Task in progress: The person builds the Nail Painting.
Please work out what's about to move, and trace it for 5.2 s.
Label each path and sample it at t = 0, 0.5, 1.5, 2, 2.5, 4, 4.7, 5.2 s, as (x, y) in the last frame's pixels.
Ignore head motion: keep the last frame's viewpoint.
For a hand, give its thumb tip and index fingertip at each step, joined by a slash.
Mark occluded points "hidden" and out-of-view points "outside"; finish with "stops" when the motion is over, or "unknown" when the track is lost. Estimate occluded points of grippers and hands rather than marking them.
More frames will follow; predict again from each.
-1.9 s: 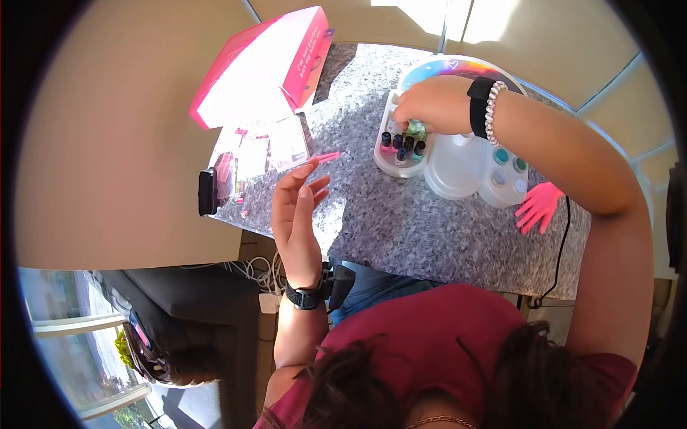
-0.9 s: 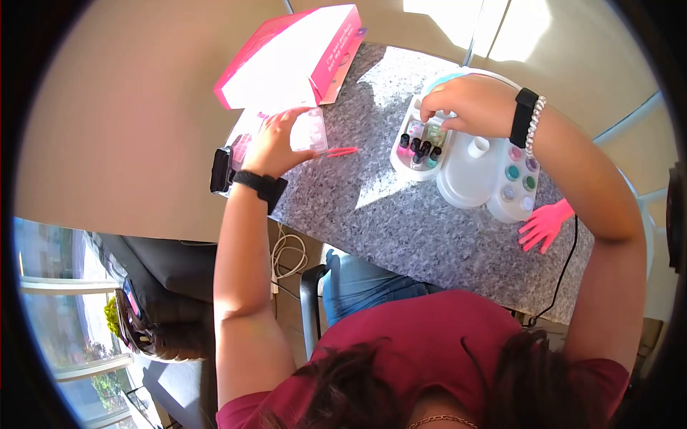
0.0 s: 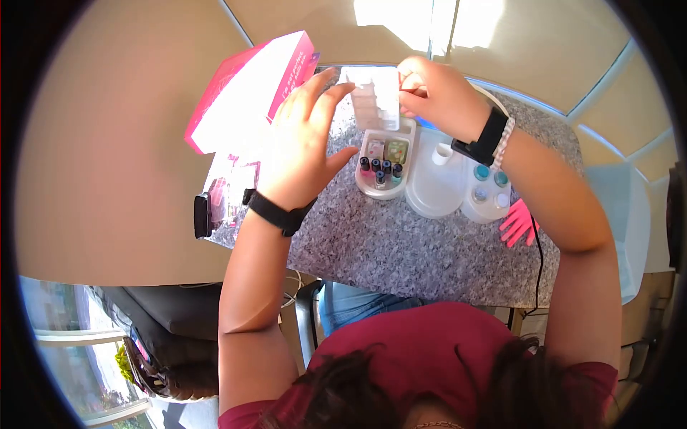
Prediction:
clear tray of false nails: (372, 98) (388, 109) (386, 125) stops
small clear tray of false nails: (245, 180) (245, 180) (248, 182) (306, 170) (395, 134) (395, 141) stops
clear plastic nail sheet: hidden hidden hidden hidden hidden (292, 186) (352, 194) (337, 206)
colorful nail sticker sheet: (219, 195) (219, 195) (219, 195) (219, 195) (219, 195) (232, 189) (329, 170) (331, 177)
left hand: (348, 142)/(350, 84) (361, 176)/(358, 142) (259, 183)/(244, 177) (318, 179)/(293, 163) (329, 165)/(303, 147) (275, 186)/(245, 169) (345, 206)/(330, 171) (340, 215)/(322, 201)
right hand: (399, 96)/(397, 82) (408, 106)/(417, 101) (429, 139)/(430, 115) (401, 141)/(394, 117) (417, 120)/(413, 117) (428, 150)/(430, 134) (415, 175)/(414, 151) (410, 176)/(403, 155)

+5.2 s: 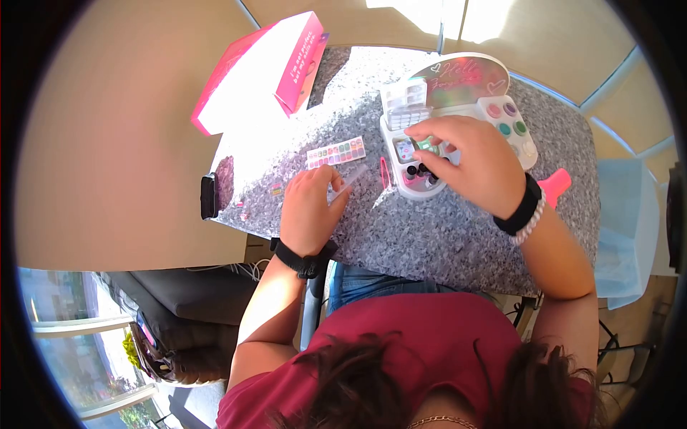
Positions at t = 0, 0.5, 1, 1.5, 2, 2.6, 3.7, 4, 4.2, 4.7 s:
pink tweezers: (384, 173) (384, 173) (384, 173) (384, 173) (384, 173) (384, 173) hidden hidden (393, 222) (463, 173)
clear plastic nail sheet: (347, 184) (397, 123) (403, 112) (399, 113) (396, 111) (396, 111) hidden hidden hidden hidden
colorful nail sticker sheet: (336, 153) (336, 153) (349, 156) (356, 164) (400, 125) (414, 113) stops
small gem sticker strip: (276, 191) (276, 191) (276, 191) (276, 191) (276, 191) (276, 191) (339, 157) (391, 127) (395, 121) hidden
left hand: (350, 195)/(332, 179) (364, 151)/(342, 133) (338, 165)/(331, 144) (345, 174)/(332, 157) (376, 165)/(360, 139) (288, 193)/(273, 169) (333, 160)/(321, 154) (384, 131)/(379, 125) (386, 125)/(384, 122) (393, 132)/(402, 125)
right hand: (423, 153)/(416, 132) (418, 115)/(409, 103) (409, 100)/(402, 93) (410, 106)/(409, 101) (420, 109)/(417, 102) (441, 111)/(430, 106) (380, 198)/(386, 196) (381, 222)/(383, 215) (415, 232)/(409, 224) (479, 179)/(481, 169)

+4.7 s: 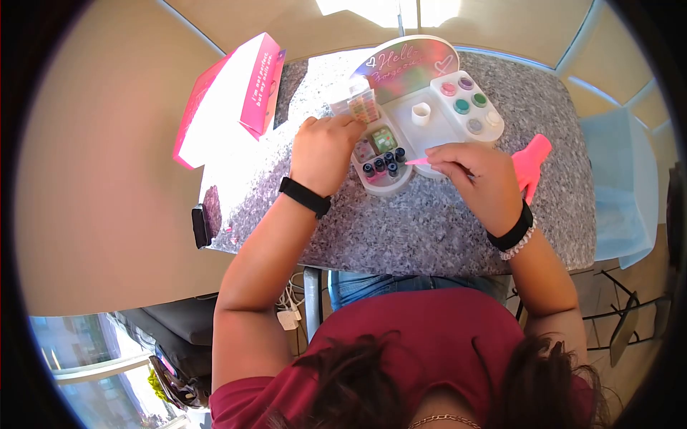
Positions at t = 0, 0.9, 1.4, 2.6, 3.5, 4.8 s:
white nail salon stand: (422, 119) (422, 116) (428, 113) (429, 114) (428, 105) (431, 102)
pink practice hand: (529, 166) (529, 166) (529, 161) (429, 96) (426, 91) (432, 107)
pink tweezers: (420, 161) (395, 143) stops
left hand: (349, 135)/(358, 127) (368, 183)/(336, 120) (364, 167)/(353, 111) (356, 113)/(349, 85) (348, 110)/(355, 96) (285, 100)/(290, 120)
right hand: (439, 164)/(439, 153) (462, 154)/(471, 138) (515, 167)/(531, 139) (424, 114)/(438, 76) (410, 112)/(433, 77) (571, 126)/(565, 147)

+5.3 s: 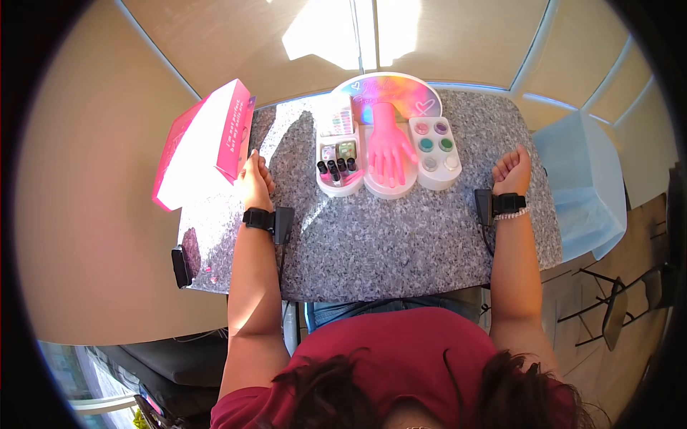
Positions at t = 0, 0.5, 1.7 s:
left hand: (253, 147)/(259, 167) (255, 146)/(260, 167) (192, 264)/(171, 250)

